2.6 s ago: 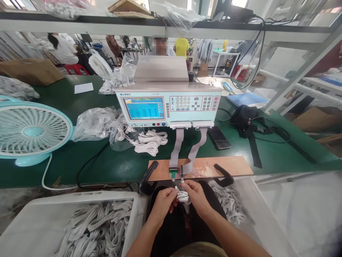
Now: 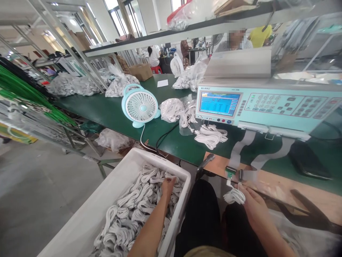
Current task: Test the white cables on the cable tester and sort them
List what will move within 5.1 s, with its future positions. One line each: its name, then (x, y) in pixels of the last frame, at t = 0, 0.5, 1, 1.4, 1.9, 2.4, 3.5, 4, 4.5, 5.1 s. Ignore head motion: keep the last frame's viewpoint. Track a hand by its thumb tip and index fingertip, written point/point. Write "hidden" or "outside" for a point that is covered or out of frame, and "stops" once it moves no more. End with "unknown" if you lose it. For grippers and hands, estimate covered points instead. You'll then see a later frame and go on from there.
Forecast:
coiled white cable: (234, 196) (237, 197) (239, 197) (245, 216) hidden hidden hidden hidden hidden hidden
coiled white cable: hidden (168, 190) (219, 211) (230, 223) (266, 228) (259, 244) (243, 203) (241, 201) stops
coiled white cable: hidden hidden (222, 234) (239, 248) outside (232, 246) (229, 221) (236, 218) (239, 221) (237, 217)
left hand: (174, 178)/(171, 181) (164, 178)/(165, 179) (228, 188)/(227, 196) (238, 199)/(234, 203) (259, 248)/(260, 241) (241, 219)/(255, 222) (235, 188)/(233, 194) (232, 185)/(231, 192) (233, 185)/(231, 192) (237, 181)/(232, 189)
right hand: (239, 186)/(235, 185) (244, 185)/(237, 189) (247, 187)/(239, 190) (251, 203)/(250, 212) (282, 227)/(265, 218) (258, 235)/(246, 226) (245, 187)/(242, 194) (247, 187)/(242, 193) stops

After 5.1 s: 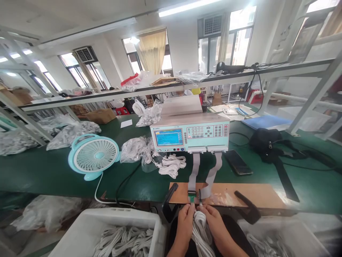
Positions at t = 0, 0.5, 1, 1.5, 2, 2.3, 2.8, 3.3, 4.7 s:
coiled white cable: (201, 221) outside hidden hidden hidden hidden hidden hidden hidden
coiled white cable: (202, 245) outside (219, 249) outside (204, 231) (204, 229) (203, 226) stops
left hand: (195, 204)/(195, 214) (200, 216)/(206, 224) (215, 243)/(214, 233) (208, 245)/(206, 245) (200, 218)/(199, 220) (198, 225)/(199, 217) (195, 211)/(196, 223) (194, 207)/(197, 216) (113, 238)/(120, 229)
right hand: (200, 207)/(200, 214) (236, 239)/(243, 244) outside/(222, 252) (212, 245)/(212, 254) (204, 214)/(205, 220) (203, 212)/(204, 217) (201, 208)/(203, 215) (201, 208)/(202, 213) (199, 207)/(199, 213)

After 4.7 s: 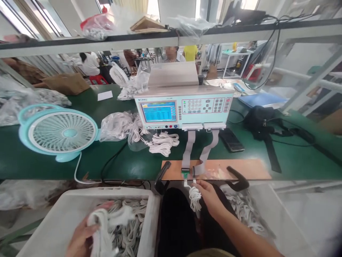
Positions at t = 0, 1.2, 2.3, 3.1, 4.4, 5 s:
coiled white cable: (116, 218) (209, 207) (197, 203) (194, 201) (194, 199) (197, 201)
coiled white cable: (100, 234) (202, 231) (186, 219) (185, 207) (185, 210) (189, 211)
left hand: (101, 219)/(109, 209) (198, 211)/(196, 203) (193, 193)/(191, 200) (190, 190)/(191, 198) (189, 180)/(189, 188) (189, 185)/(189, 190)
right hand: (193, 184)/(193, 188) (216, 208)/(212, 209) (197, 187)/(198, 192) (195, 184)/(196, 189) stops

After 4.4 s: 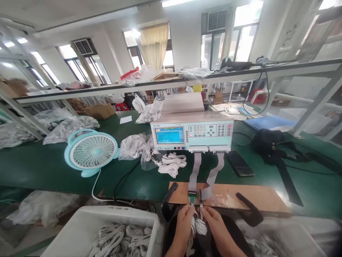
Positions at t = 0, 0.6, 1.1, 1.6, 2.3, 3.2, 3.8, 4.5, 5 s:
coiled white cable: (200, 226) (203, 230) (257, 244) hidden hidden hidden hidden hidden hidden
coiled white cable: (191, 239) (195, 241) outside outside (205, 233) (203, 229) (199, 223) stops
left hand: (195, 204)/(195, 214) (195, 209)/(195, 216) (201, 215)/(209, 228) outside (204, 219)/(203, 227) (193, 211)/(194, 220) (194, 208)/(197, 217) outside outside
right hand: (200, 208)/(199, 213) (200, 207)/(201, 215) (256, 249)/(255, 243) outside (205, 214)/(203, 221) (201, 206)/(198, 212) (200, 209)/(198, 210) stops

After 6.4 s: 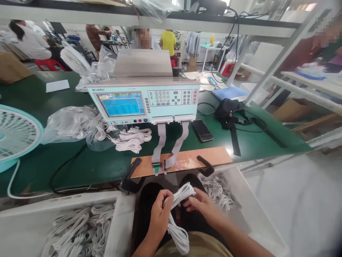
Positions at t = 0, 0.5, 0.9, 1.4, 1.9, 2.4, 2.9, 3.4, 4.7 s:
coiled white cable: (182, 194) (177, 217) (167, 223) (164, 203) (165, 190) (165, 188) (166, 189) (165, 188) hidden
coiled white cable: (178, 236) (158, 248) (147, 245) (164, 226) (161, 219) (163, 211) (161, 208) (160, 205) (178, 199)
left hand: (172, 198)/(172, 201) (167, 207)/(166, 200) (162, 203)/(162, 208) (162, 188)/(162, 193) (160, 182)/(162, 186) (158, 179)/(159, 186) (158, 176)/(160, 183) (157, 174)/(158, 183) (172, 212)/(169, 194)
right hand: (192, 198)/(187, 195) (172, 212)/(173, 212) (166, 209)/(167, 209) (166, 190)/(168, 194) (164, 178)/(166, 183) (163, 177)/(164, 180) (163, 176)/(162, 179) (162, 177)/(163, 180) (177, 195)/(173, 196)

